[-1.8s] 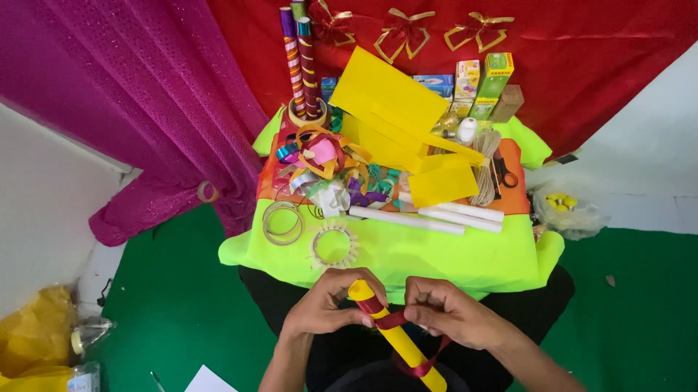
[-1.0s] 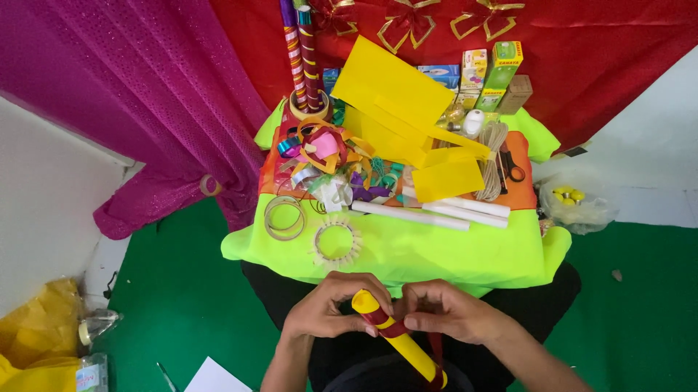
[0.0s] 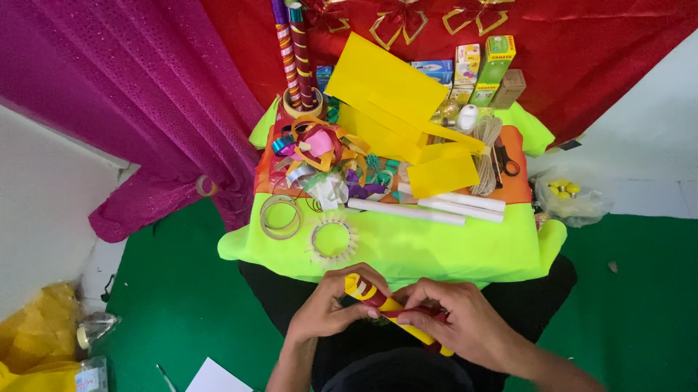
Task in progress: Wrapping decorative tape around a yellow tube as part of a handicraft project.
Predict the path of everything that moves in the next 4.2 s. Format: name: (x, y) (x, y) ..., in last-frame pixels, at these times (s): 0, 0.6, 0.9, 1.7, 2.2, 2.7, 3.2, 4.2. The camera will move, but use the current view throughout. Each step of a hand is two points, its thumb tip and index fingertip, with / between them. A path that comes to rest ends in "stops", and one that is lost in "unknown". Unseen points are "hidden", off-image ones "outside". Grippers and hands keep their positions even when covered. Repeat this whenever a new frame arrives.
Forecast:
yellow paper tube: (398, 314) (401, 325) (395, 299) (398, 327) (390, 304) (392, 319) stops
dark red ribbon: (393, 310) (393, 317) (389, 293) (390, 319) (379, 297) (387, 320) (381, 310) (381, 313)
left hand: (379, 310)/(387, 297) (377, 317)/(391, 299) (387, 306)/(386, 277) (379, 316)/(388, 299) (392, 312)/(389, 290) (384, 326)/(385, 308) (383, 323)/(386, 302) (392, 327)/(393, 307)
right hand: (398, 321)/(408, 315) (398, 315)/(411, 311) (397, 303)/(411, 303) (397, 313)/(412, 310) (397, 309)/(411, 305) (415, 321)/(435, 317) (400, 301)/(414, 302) (413, 320)/(427, 313)

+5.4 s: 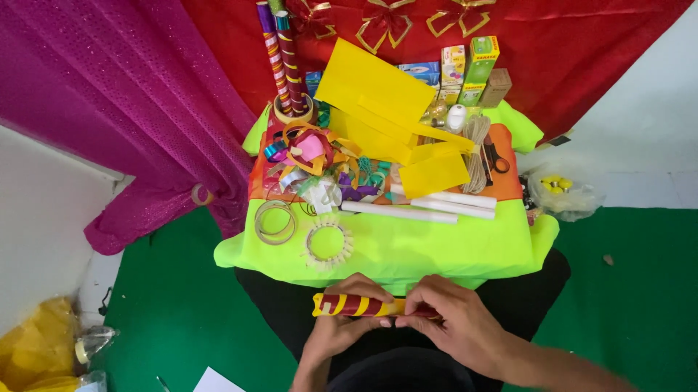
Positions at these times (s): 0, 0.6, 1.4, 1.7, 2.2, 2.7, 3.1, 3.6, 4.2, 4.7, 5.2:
yellow paper tube: (381, 308) (390, 313) (393, 312) (388, 309) (377, 297) (380, 308) (384, 306) (377, 313) (375, 313) (372, 313) (373, 320)
dark red ribbon: (372, 307) (379, 311) (382, 310) (378, 306) (371, 297) (376, 306) (378, 303) (376, 314) (376, 314) (373, 313) (378, 321)
left hand: (393, 320)/(390, 298) (395, 329)/(394, 309) (395, 325)/(394, 305) (392, 322)/(390, 294) (382, 305)/(382, 287) (387, 317)/(386, 298) (386, 312)/(387, 292) (401, 328)/(394, 305) (396, 327)/(392, 305) (399, 325)/(395, 305) (402, 336)/(399, 317)
right hand: (398, 323)/(413, 315) (399, 312)/(406, 307) (398, 307)/(404, 305) (395, 303)/(399, 304) (391, 315)/(399, 303) (402, 320)/(414, 312) (397, 311)/(408, 304) (403, 325)/(413, 315) (401, 318)/(409, 307) (401, 329)/(412, 317) (405, 324)/(417, 316)

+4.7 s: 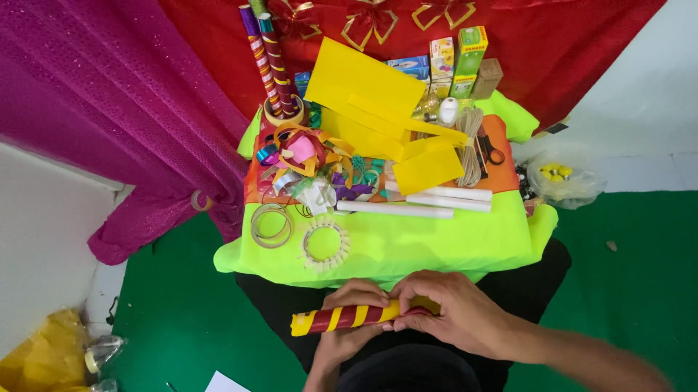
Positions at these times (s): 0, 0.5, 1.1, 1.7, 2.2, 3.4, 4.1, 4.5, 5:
left hand: (392, 326)/(387, 305) (395, 336)/(392, 317) (396, 321)/(388, 298) (398, 333)/(392, 314) (394, 337)/(388, 318) (394, 334)/(390, 315) (396, 339)/(395, 319) (394, 343)/(395, 321) (390, 328)/(387, 300)

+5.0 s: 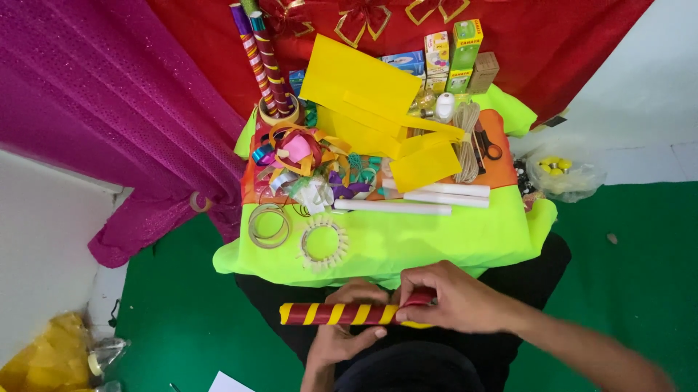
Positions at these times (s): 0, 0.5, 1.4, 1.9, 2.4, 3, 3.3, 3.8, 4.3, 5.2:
yellow paper tube: (358, 315) (352, 318) (353, 324) (348, 308) (348, 317) (352, 314) (349, 292) (348, 296) (348, 305) (340, 300)
dark red ribbon: (353, 315) (352, 318) (353, 324) (348, 308) (352, 316) (356, 313) (352, 290) (350, 295) (351, 304) (338, 301)
left hand: (387, 327)/(384, 299) (395, 323)/(388, 303) (393, 335)/(388, 315) (383, 308)/(382, 292) (393, 317)/(392, 303) (396, 319)/(395, 303) (382, 287)/(387, 276) (385, 288)/(387, 277) (391, 299)/(392, 288) (388, 294)/(387, 285)
right hand: (396, 324)/(404, 312) (399, 326)/(407, 318) (399, 321)/(411, 314) (393, 321)/(405, 313) (406, 323)/(415, 314) (404, 311)/(411, 302) (401, 297)/(401, 290) (407, 308)/(409, 296) (406, 296)/(413, 284) (403, 307)/(408, 294)

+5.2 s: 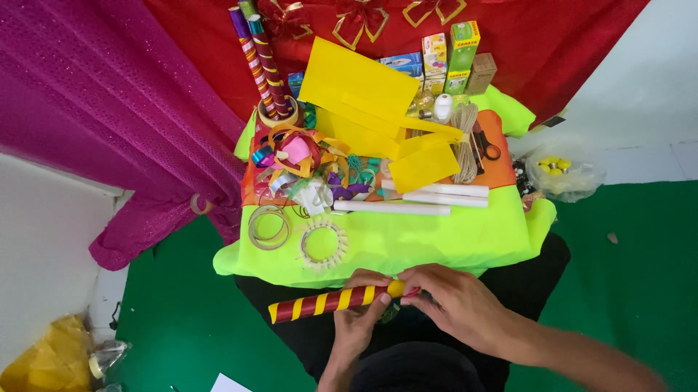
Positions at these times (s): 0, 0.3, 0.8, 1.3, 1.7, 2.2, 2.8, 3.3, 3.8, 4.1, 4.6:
yellow paper tube: (340, 299) (340, 305) (339, 302) (335, 302) (333, 308) (335, 306) (339, 295) (338, 293) (331, 286) (330, 292) (330, 295)
dark red ribbon: (338, 301) (338, 306) (337, 303) (335, 302) (333, 308) (335, 306) (336, 295) (334, 293) (329, 286) (328, 292) (328, 295)
left hand: (388, 293)/(387, 284) (391, 299)/(390, 289) (387, 302)/(378, 284) (390, 301)/(385, 285) (391, 308)/(386, 290) (391, 306)/(387, 290) (387, 302)/(384, 286) (385, 301)/(383, 286) (382, 289)/(380, 275) (386, 294)/(382, 281) (386, 298)/(380, 284)
right hand: (403, 306)/(408, 293) (407, 301)/(413, 289) (404, 296)/(408, 290) (407, 305)/(406, 298) (404, 305)/(411, 297) (403, 300)/(408, 296) (402, 293)/(404, 292) (398, 293)/(402, 292) (393, 289)/(396, 288) (394, 296)/(396, 291) (395, 295)/(394, 286)

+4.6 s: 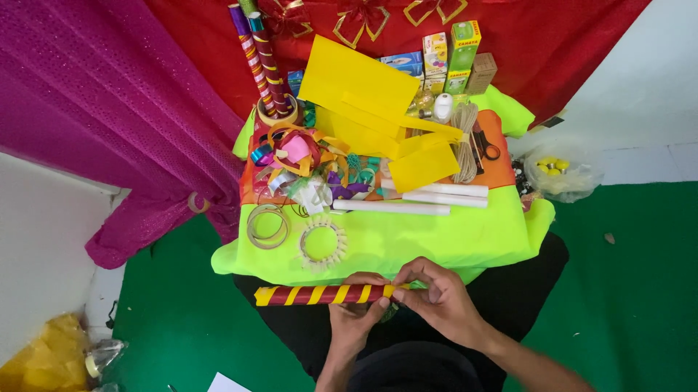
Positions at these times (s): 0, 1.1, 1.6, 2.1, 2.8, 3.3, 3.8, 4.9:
yellow paper tube: (330, 294) (296, 298) (229, 315) (219, 318) (218, 317) (219, 316) (222, 315) (267, 315)
dark red ribbon: (328, 294) (293, 298) (227, 317) (217, 319) (216, 319) (217, 318) (220, 317) (267, 315)
left hand: (387, 297)/(381, 283) (351, 294)/(339, 284) (281, 290)/(271, 285) (270, 290)/(259, 285) (269, 289)/(259, 285) (271, 289)/(261, 284) (273, 288)/(263, 283) (331, 285)/(318, 279)
right hand: (396, 294)/(395, 285) (387, 277)/(379, 270) (356, 246)/(354, 239) (307, 241)/(302, 241) (306, 247)/(301, 252) (303, 250)/(298, 252) (293, 252)/(294, 254) (335, 288)/(330, 283)

